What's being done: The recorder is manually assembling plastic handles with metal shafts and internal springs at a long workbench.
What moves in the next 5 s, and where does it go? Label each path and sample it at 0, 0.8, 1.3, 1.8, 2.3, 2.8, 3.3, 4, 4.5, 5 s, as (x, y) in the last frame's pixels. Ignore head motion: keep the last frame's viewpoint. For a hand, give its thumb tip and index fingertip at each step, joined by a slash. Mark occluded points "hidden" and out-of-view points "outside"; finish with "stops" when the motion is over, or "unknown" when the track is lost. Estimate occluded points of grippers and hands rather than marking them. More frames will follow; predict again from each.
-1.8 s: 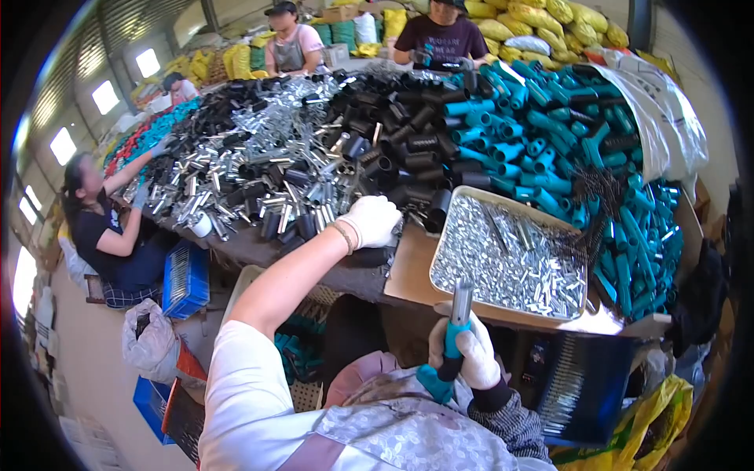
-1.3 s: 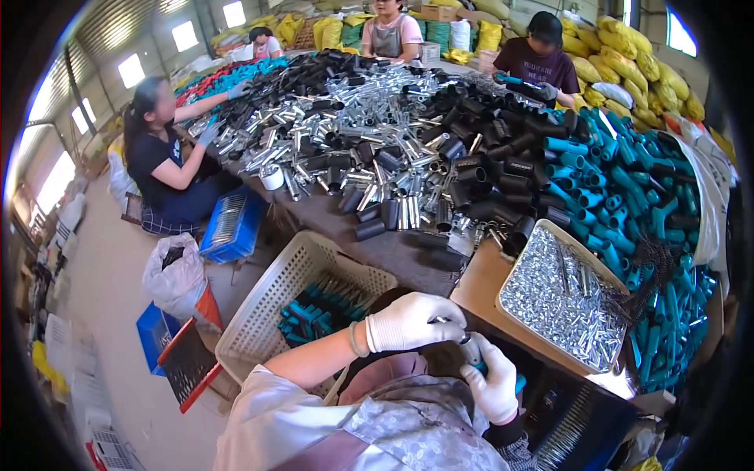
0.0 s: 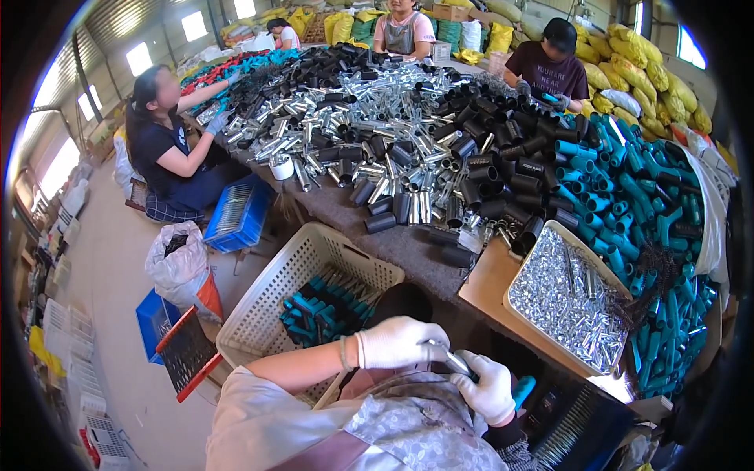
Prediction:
teal handle with metal shaft and black grip: (481, 380) (486, 381) (495, 376) (458, 372) (441, 370) (449, 366) (450, 363) (433, 341) (417, 321) (340, 291)
left hand: (441, 360)/(449, 342) (440, 362)/(452, 357) (438, 370)/(459, 335) (432, 377)/(440, 352) (443, 382)/(444, 366) (447, 376)/(451, 360) (453, 373)/(451, 359) (450, 369)/(445, 362) (404, 336)/(406, 312) (336, 306)/(333, 287)
right hand: (454, 378)/(458, 355) (454, 379)/(460, 355) (501, 372)/(498, 357) (458, 338)/(455, 339) (432, 344)/(433, 343) (435, 343)/(435, 342) (440, 341)/(440, 340) (451, 341)/(453, 337) (491, 352)/(485, 348) (471, 366)/(463, 363)

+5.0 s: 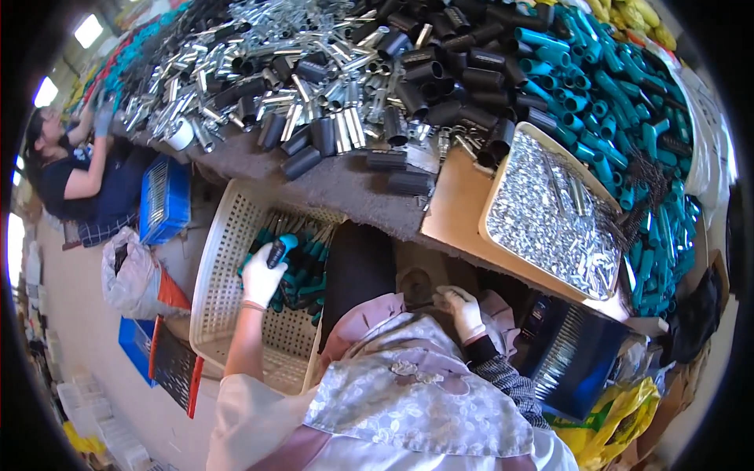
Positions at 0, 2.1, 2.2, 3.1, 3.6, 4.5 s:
slotted metal tube: hidden (410, 248) (407, 250) (444, 303) (445, 310) (461, 307)
left hand: (282, 268)/(272, 248) (364, 93)/(358, 87) (362, 93)/(354, 87) (451, 326)/(457, 285) (448, 326)/(441, 293) (444, 310)/(446, 281)
right hand: (447, 290)/(438, 288) (415, 246)/(392, 245) (416, 249)/(392, 245) (458, 307)/(433, 298) (529, 150)/(524, 137) (499, 312)/(485, 298)

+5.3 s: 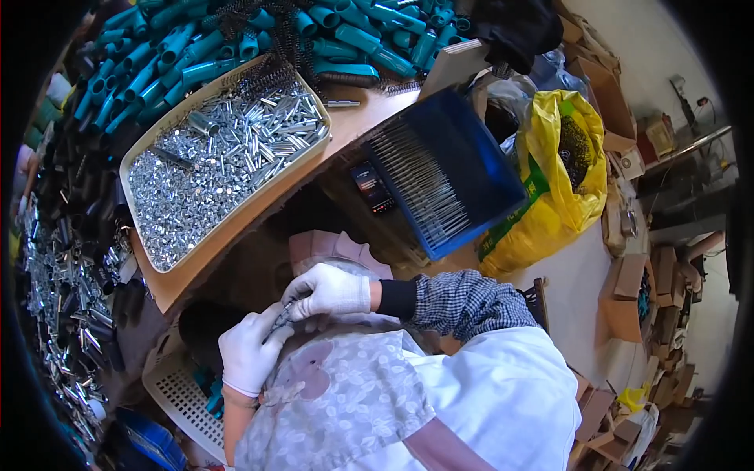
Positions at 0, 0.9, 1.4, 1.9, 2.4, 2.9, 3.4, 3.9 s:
slotted metal tube: (283, 317) (275, 317) (273, 324) (251, 316) (202, 331) (216, 342) (240, 349) (240, 348)
thin metal rod with thick end: hidden hidden hidden (271, 284) (243, 324) (256, 280) (256, 298) (259, 297)
dark coil spring: hidden hidden hidden hidden (196, 299) (221, 306) (252, 321) (253, 317)
left hand: (288, 331)/(279, 305) (279, 329)/(268, 312) (276, 335)/(266, 317) (261, 334)/(247, 308) (210, 345)/(199, 325) (226, 351)/(208, 330) (251, 355)/(231, 334) (252, 353)/(231, 335)
right hand: (294, 312)/(287, 305) (450, 229)/(450, 228) (452, 232)/(454, 227) (276, 283)/(270, 274) (253, 334)/(238, 323) (267, 280)/(264, 275) (260, 306)/(257, 297) (264, 307)/(259, 298)

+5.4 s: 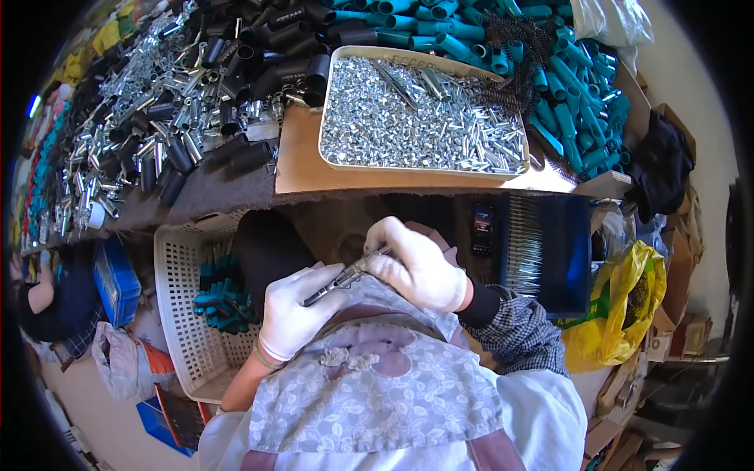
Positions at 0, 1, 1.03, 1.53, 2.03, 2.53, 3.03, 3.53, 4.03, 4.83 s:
slotted metal tube: (333, 284) (346, 266) (348, 264) (329, 264) (342, 258) (329, 253) (338, 275) (337, 294) hidden hidden
teal plastic handle shell: hidden hidden hidden hidden hidden (470, 67) (400, 254) (371, 284) (384, 290) (376, 286)
dark coil spring: (359, 267) (368, 254) (369, 254) (355, 251) (370, 241) (359, 234) hidden hidden hidden hidden
left hand: (341, 295)/(337, 271) (335, 281)/(337, 258) (335, 279)/(339, 257) (330, 275)/(327, 256) (343, 270)/(339, 250) (328, 265)/(326, 242) (339, 290)/(338, 263) (364, 309)/(366, 268) (367, 315)/(374, 273) (363, 313)/(363, 269)
right hand: (373, 262)/(373, 246) (390, 248)/(364, 256) (391, 247)/(365, 256) (491, 124)/(485, 119) (450, 40)/(448, 34) (475, 71)/(451, 39) (412, 273)/(393, 245) (381, 287)/(370, 264) (384, 291)/(374, 268) (384, 288)/(370, 257)

